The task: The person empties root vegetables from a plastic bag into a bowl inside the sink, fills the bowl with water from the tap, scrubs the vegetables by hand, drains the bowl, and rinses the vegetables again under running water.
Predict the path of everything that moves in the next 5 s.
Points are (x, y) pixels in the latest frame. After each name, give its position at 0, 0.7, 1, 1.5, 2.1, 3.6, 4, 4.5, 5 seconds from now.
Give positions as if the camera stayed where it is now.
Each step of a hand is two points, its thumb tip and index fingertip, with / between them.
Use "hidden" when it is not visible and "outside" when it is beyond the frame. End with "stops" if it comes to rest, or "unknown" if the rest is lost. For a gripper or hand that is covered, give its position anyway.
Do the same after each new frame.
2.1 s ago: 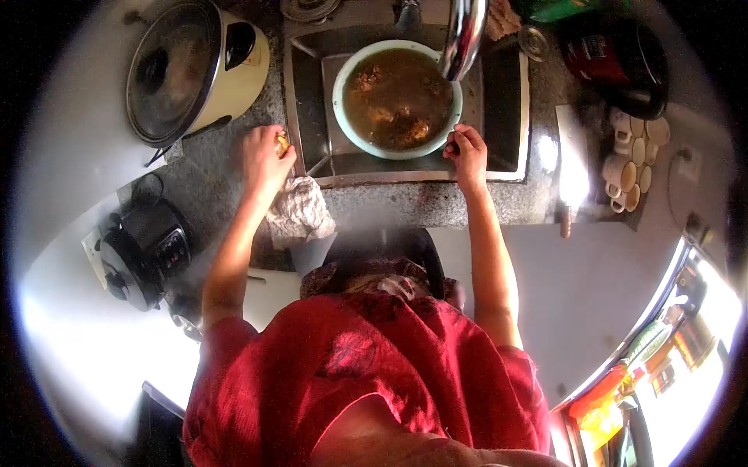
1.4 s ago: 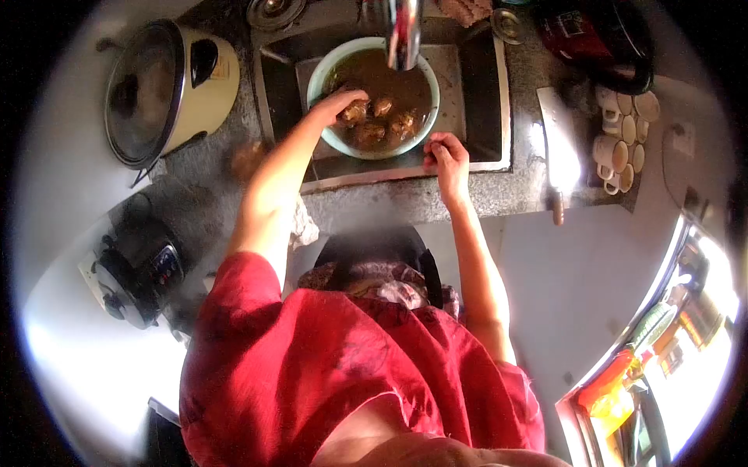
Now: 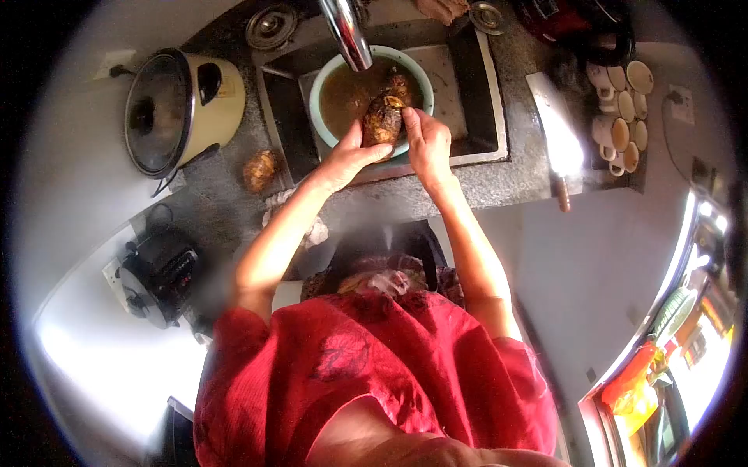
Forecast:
long brown taro root: (381, 123) (364, 148) (377, 148) (348, 132) (371, 146) hidden (237, 223) stops
large dark brown taro root: hidden hidden hidden hidden hidden hidden (398, 111) (393, 98) (383, 124)
left hand: (390, 145)/(383, 113) (338, 124)/(372, 134) (352, 117)/(376, 118) (312, 106)/(365, 115) (352, 122)/(369, 117) (239, 184)/(215, 177) (400, 118)/(377, 93) (407, 115)/(394, 78) (393, 147)/(374, 93)
right hand: (406, 112)/(407, 124) (419, 116)/(397, 119) (405, 104)/(392, 127) (405, 126)/(399, 132) (389, 119)/(381, 130) (397, 72)/(397, 73) (432, 76)/(425, 84) (438, 113)/(431, 123) (414, 104)/(408, 120)

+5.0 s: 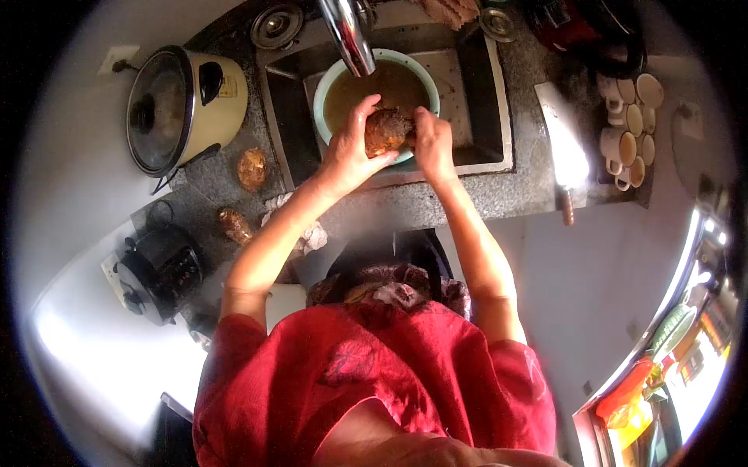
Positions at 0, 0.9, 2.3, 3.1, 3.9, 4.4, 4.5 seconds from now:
large dark brown taro root: (387, 131) (379, 146) (383, 150) (379, 137) (390, 137) stops
left hand: (396, 155)/(378, 99) (380, 170)/(387, 125) (382, 165)/(380, 131) (377, 143)/(372, 111) (397, 163)/(389, 117) (391, 158)/(388, 113) (393, 155)/(385, 110)
right hand: (419, 111)/(413, 128) (395, 148)/(406, 149) (406, 140)/(400, 157) (412, 143)/(402, 140) (418, 135)/(404, 140) (411, 126)/(403, 138) (412, 126)/(405, 138)

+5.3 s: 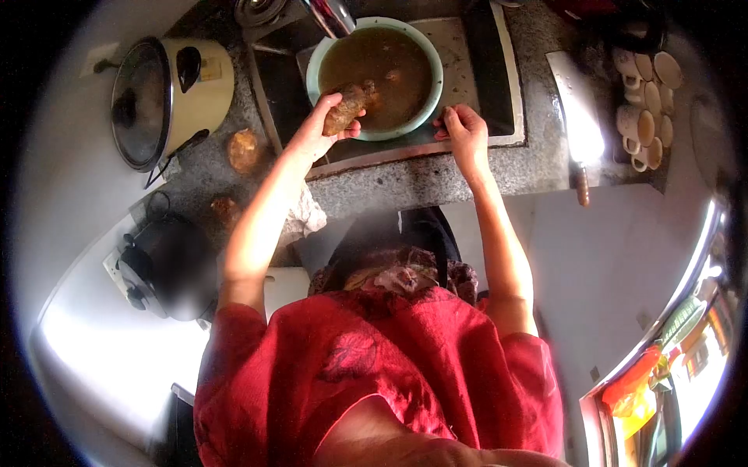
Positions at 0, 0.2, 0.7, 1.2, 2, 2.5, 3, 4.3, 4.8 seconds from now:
large dark brown taro root: (347, 107) (351, 69) hidden hidden hidden hidden hidden hidden hidden
oblong brown taro root: hidden hidden hidden hidden hidden (355, 97) (351, 107) (344, 107) (358, 128)
left hand: (341, 101)/(357, 93) (354, 77)/(348, 52) (381, 83)/(359, 66) (382, 102)/(372, 76) (388, 116)/(393, 99) (328, 94)/(354, 92) (351, 123)/(359, 87) (362, 110)/(356, 101) (398, 124)/(398, 92)
right hand: (446, 110)/(439, 120) (465, 110)/(461, 116) (454, 101)/(453, 110) (445, 102)/(438, 100) (448, 100)/(444, 105) (412, 110)/(399, 110) (372, 110)/(383, 105) (437, 106)/(438, 108) (435, 105)/(432, 103)

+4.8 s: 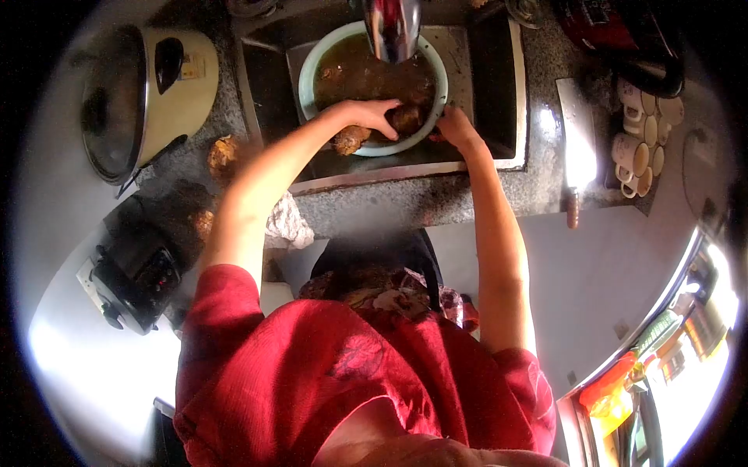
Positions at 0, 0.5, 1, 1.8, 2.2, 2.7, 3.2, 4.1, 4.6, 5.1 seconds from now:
pale green plastic bowl: (373, 89) (373, 89) (373, 89) (373, 89) (373, 89) (373, 89) (373, 87) (369, 85) (355, 74) (404, 84)
oval brown taro root: hidden hidden (350, 104) (379, 125) (377, 120) (364, 112) (345, 91) hidden hidden hidden
left hand: (394, 138)/(395, 102) (350, 75)/(347, 63) (350, 76)/(364, 86) (384, 82)/(385, 80) (388, 125)/(384, 96) (372, 133)/(347, 63) (349, 80)/(337, 55) (373, 84)/(357, 62) (354, 90)/(363, 67) (297, 86)/(311, 76)
right hand: (432, 118)/(429, 116) (438, 118)/(432, 116) (436, 119)/(434, 116) (394, 105)/(397, 116) (404, 107)/(407, 113) (410, 99)/(400, 99) (438, 98)/(447, 107) (365, 89)/(386, 97) (312, 120)/(329, 120) (467, 91)/(473, 100)

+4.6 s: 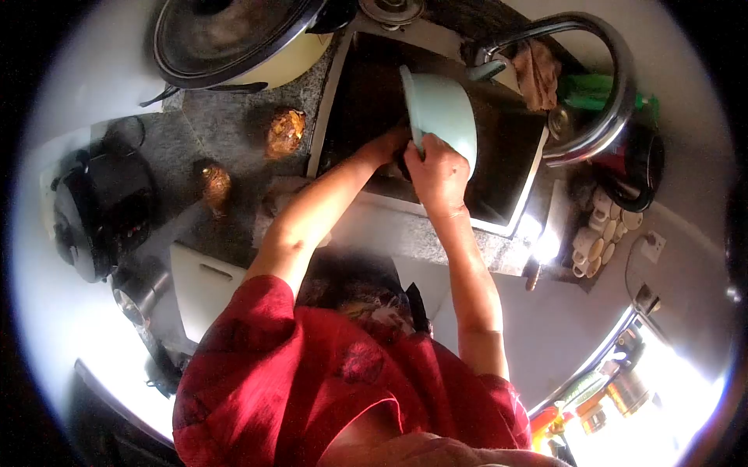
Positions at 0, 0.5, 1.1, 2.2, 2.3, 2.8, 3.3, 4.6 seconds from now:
pale green plastic bowl: (439, 123) (446, 141) (415, 128) stops
round golden-brown taro root: (285, 132) (285, 132) (288, 122) (433, 145) stops
long brown taro root: (215, 187) (215, 187) (215, 187) (217, 176) (232, 172) (413, 157) hidden hidden
chrome faucet lever: (486, 70) (486, 70) (486, 70) (495, 61) (493, 59) (501, 73) hidden hidden
left hand: (420, 131)/(427, 114) (392, 106)/(393, 101) (301, 134)/(282, 104) (233, 180)/(210, 158) (248, 176)/(227, 151) (416, 151)/(414, 129) (432, 162)/(432, 168) (409, 159)/(409, 159)
right hand: (411, 145)/(424, 152) (495, 167)/(492, 174) (463, 151)/(469, 154) (483, 82)/(481, 72) (483, 77)/(477, 70) (519, 158)/(514, 150) (453, 304)/(450, 304) (482, 294)/(477, 289)

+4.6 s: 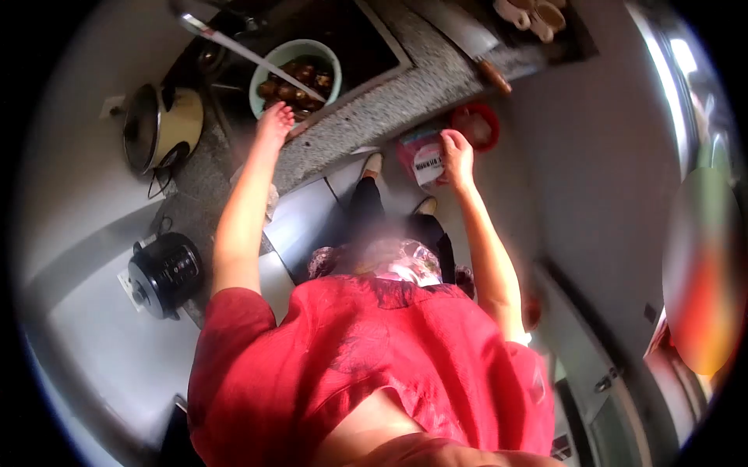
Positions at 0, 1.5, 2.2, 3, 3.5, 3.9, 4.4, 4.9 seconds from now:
pale green plastic bowl: (296, 82) (306, 90) (319, 72) (312, 69) stops
left hand: (278, 103)/(282, 103) (262, 103)/(254, 100) (292, 108)/(294, 111) (317, 85)/(312, 88) (306, 95)/(309, 90) (307, 96)/(302, 92) (312, 76)/(316, 82) (301, 75)/(294, 67)
right hand: (445, 136)/(440, 136) (358, 73)/(361, 70) stops

